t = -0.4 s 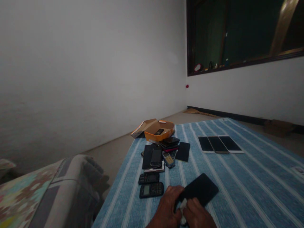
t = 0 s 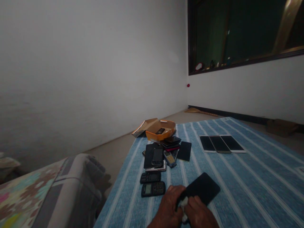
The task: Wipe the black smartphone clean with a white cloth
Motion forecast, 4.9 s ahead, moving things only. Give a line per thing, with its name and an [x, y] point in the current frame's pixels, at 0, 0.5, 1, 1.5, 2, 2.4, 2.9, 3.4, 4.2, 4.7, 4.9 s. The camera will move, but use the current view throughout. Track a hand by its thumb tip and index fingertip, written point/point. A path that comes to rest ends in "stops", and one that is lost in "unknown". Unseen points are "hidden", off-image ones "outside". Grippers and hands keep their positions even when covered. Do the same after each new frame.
white cloth: [184, 208] [182, 204] [179, 204] [179, 201] [187, 184] [207, 176] [200, 195] [205, 192] [204, 195] [197, 200] [194, 203]
left hand: [179, 211]/[185, 190] [178, 210]/[184, 189] [183, 207]/[187, 194] [188, 210]/[185, 186] [185, 218]/[181, 184] [189, 221]/[184, 186] [190, 220]/[186, 189] [191, 222]/[188, 193] [189, 221]/[188, 191] [190, 218]/[186, 190] [190, 217]/[187, 190]
right hand: [188, 206]/[185, 213] [188, 208]/[183, 211] [185, 204]/[175, 199] [182, 199]/[174, 195] [195, 187]/[187, 188] [216, 181]/[206, 180] [213, 205]/[199, 199] [217, 200]/[204, 198] [218, 207]/[202, 200] unknown

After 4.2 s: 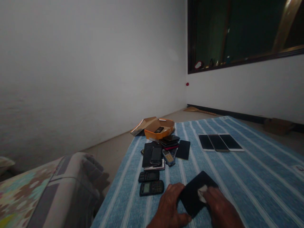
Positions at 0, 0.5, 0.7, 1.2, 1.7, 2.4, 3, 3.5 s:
white cloth: [202, 194] [196, 199] [193, 201] [186, 207] [183, 205] [179, 196] [181, 185] [191, 175]
left hand: [188, 220]/[187, 190] [189, 217]/[185, 189] [189, 216]/[186, 189] [185, 214]/[185, 189] [179, 216]/[185, 189] [186, 213]/[183, 183] [187, 217]/[178, 180] [191, 223]/[182, 184]

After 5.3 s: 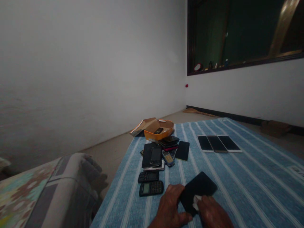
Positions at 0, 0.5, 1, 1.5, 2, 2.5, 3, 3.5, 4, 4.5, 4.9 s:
white cloth: [196, 202] [192, 204] [187, 206] [182, 209] [181, 207] [178, 200] [183, 190] [187, 189] [185, 198] [184, 201] [190, 192]
left hand: [193, 222]/[187, 192] [184, 220]/[186, 190] [180, 218]/[186, 190] [182, 219]/[185, 190] [183, 219]/[185, 190] [190, 220]/[186, 190] [185, 223]/[182, 186] [190, 224]/[184, 186] [190, 217]/[186, 188] [186, 213]/[187, 191] [184, 212]/[186, 190]

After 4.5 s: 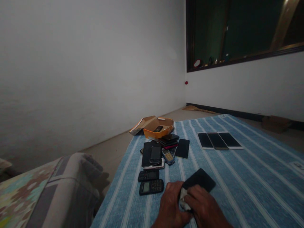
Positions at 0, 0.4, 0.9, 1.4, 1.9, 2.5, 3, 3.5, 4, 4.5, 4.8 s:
white cloth: [184, 199] [191, 190] [184, 202] [184, 203] [183, 202] [183, 199] [183, 198] [183, 198] [183, 199] [180, 193] hidden
left hand: [186, 211]/[187, 189] [184, 210]/[187, 189] [186, 208]/[185, 187] [185, 210]/[184, 186] [181, 211]/[184, 185] [185, 207]/[184, 186] [190, 205]/[184, 186] [189, 203]/[185, 188] [187, 213]/[184, 186] [187, 211]/[184, 183] [187, 211]/[183, 181]
right hand: [192, 201]/[186, 202] [198, 197]/[190, 198] [191, 205]/[186, 208] [194, 215]/[186, 213] [191, 208]/[186, 211] [189, 206]/[182, 205] [190, 206]/[183, 207] [192, 205]/[184, 206] [189, 202]/[183, 205] [184, 192]/[177, 192] [181, 193]/[174, 191]

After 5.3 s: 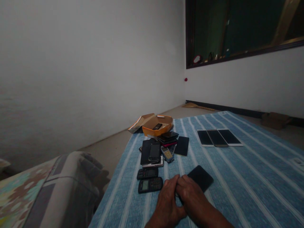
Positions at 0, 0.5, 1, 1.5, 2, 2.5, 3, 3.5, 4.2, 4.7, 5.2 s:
black smartphone: [195, 185] [194, 185] [194, 185] [194, 185] [194, 185] [194, 185] [194, 185] [194, 185] [197, 187] [201, 196] [202, 197]
white cloth: hidden hidden hidden hidden [182, 184] [181, 187] [182, 186] [181, 187] [181, 192] [182, 201] [183, 205]
left hand: [184, 207]/[179, 176] [183, 207]/[179, 176] [186, 208]/[179, 176] [184, 210]/[178, 175] [183, 211]/[178, 176] [183, 210]/[178, 176] [184, 210]/[179, 176] [185, 207]/[180, 178] [183, 209]/[182, 177] [185, 220]/[185, 185] [186, 222]/[185, 188]
right hand: [177, 192]/[170, 188] [181, 187]/[175, 189] [183, 186]/[177, 188] [182, 187]/[176, 186] [186, 185]/[180, 187] [185, 187]/[178, 188] [187, 186]/[181, 190] [184, 191]/[180, 193] [185, 196]/[181, 198] [187, 208]/[183, 211] [186, 211]/[183, 217]

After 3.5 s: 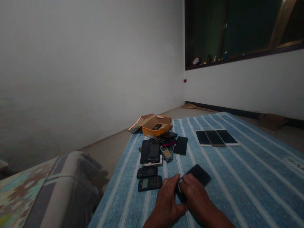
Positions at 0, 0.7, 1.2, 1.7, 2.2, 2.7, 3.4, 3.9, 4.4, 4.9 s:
black smartphone: [192, 183] [195, 185] [199, 193] [200, 194] stops
white cloth: [180, 186] [180, 190] [181, 198] [182, 202] [183, 204] [184, 209] [183, 207] [183, 206] [183, 209] [182, 206]
left hand: [184, 205]/[179, 177] [182, 206]/[181, 176] [184, 216]/[183, 183] [185, 218]/[184, 186] [188, 224]/[185, 187] outside/[188, 197] [190, 222]/[188, 195] [189, 225]/[188, 195] [189, 224]/[188, 195] [190, 223]/[188, 194]
right hand: [183, 189]/[179, 191] [184, 194]/[180, 196] [186, 206]/[181, 209] [185, 208]/[182, 214] [191, 213]/[185, 218] [191, 215]/[187, 223] [193, 220]/[183, 221] [192, 215]/[183, 215] [191, 214]/[182, 216] [189, 216]/[180, 214]

